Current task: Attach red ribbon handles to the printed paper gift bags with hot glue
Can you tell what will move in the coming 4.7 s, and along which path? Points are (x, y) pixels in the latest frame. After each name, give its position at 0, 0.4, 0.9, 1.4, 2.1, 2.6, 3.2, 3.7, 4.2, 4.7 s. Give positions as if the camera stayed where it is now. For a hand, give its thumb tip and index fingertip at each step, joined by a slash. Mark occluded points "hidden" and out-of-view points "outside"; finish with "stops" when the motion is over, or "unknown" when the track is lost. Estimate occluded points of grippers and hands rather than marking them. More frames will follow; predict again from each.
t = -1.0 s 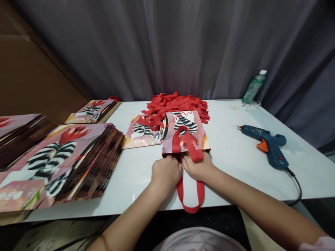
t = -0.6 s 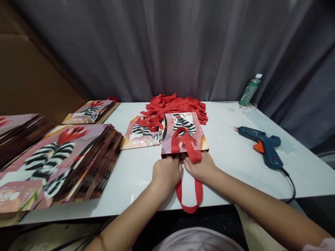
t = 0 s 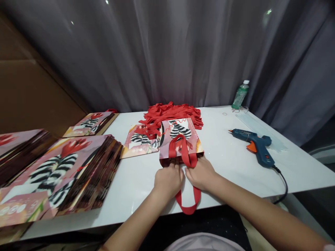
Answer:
left hand: (181, 169)/(177, 165) (182, 167)/(178, 168) (183, 165)/(181, 166) (183, 166)/(183, 163) (181, 165)/(182, 165) (185, 165)/(184, 166) (185, 165)/(186, 162) (186, 167)/(184, 158) (183, 167)/(182, 162) (182, 166)/(176, 161)
right hand: (186, 168)/(186, 167) (187, 167)/(187, 166) (186, 163)/(184, 166) (185, 141)/(181, 141) (190, 164)/(187, 164) (188, 166)/(189, 166) (190, 162)/(192, 161) (189, 166)/(189, 158) (186, 161)/(189, 163) (186, 164)/(186, 163)

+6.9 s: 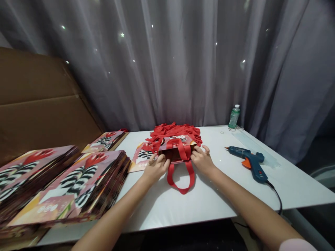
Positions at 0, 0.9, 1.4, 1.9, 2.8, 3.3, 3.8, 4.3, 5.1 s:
left hand: (163, 160)/(167, 163) (165, 160)/(174, 156) (173, 171)/(180, 161) (169, 160)/(172, 163) (171, 161)/(173, 165) (174, 156)/(174, 161) (177, 159)/(179, 160) (177, 159)/(180, 161) (181, 159)/(184, 161)
right hand: (194, 155)/(192, 160) (195, 158)/(193, 164) (195, 157)/(191, 160) (191, 160)/(187, 156) (188, 157)/(186, 163) (185, 160)/(182, 156) (192, 155)/(190, 162) (190, 156)/(185, 156) (192, 157)/(190, 161)

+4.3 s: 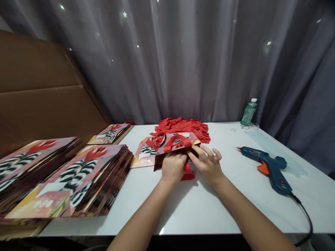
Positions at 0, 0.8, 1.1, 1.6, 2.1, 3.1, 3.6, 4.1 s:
pink printed gift bag with red ribbon handles: (176, 146) (179, 147) (181, 145) (181, 145) (184, 144) (189, 144) (193, 146) (189, 153)
left hand: (181, 158)/(185, 160) (186, 158)/(189, 160) (184, 157)/(189, 156) (187, 156)/(188, 159) (181, 157)/(183, 160) (178, 153)/(183, 155) (173, 154)/(178, 158) (193, 195)/(188, 176)
right hand: (196, 156)/(190, 155) (199, 157)/(196, 161) (200, 155)/(198, 159) (200, 158)/(196, 162) (202, 157)/(198, 160) (206, 152)/(203, 154) (214, 154)/(209, 156) (204, 179)/(196, 173)

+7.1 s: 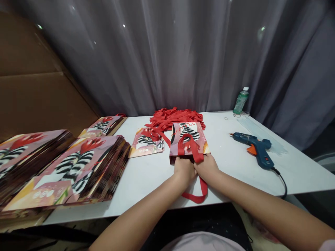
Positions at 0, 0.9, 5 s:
left hand: (196, 165)/(192, 165) (197, 166)/(186, 165) (184, 162)/(187, 152)

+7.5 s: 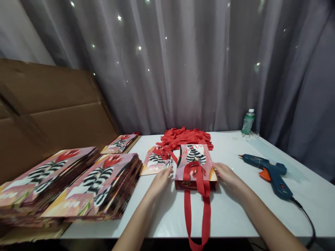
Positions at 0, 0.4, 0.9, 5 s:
pink printed gift bag with red ribbon handles: (195, 165) (194, 163) (207, 189) hidden
left hand: (171, 167)/(174, 173) (180, 165)/(170, 152) unknown
right hand: (212, 166)/(211, 173) (209, 165)/(211, 156) (216, 165)/(208, 161) (202, 168)/(202, 171)

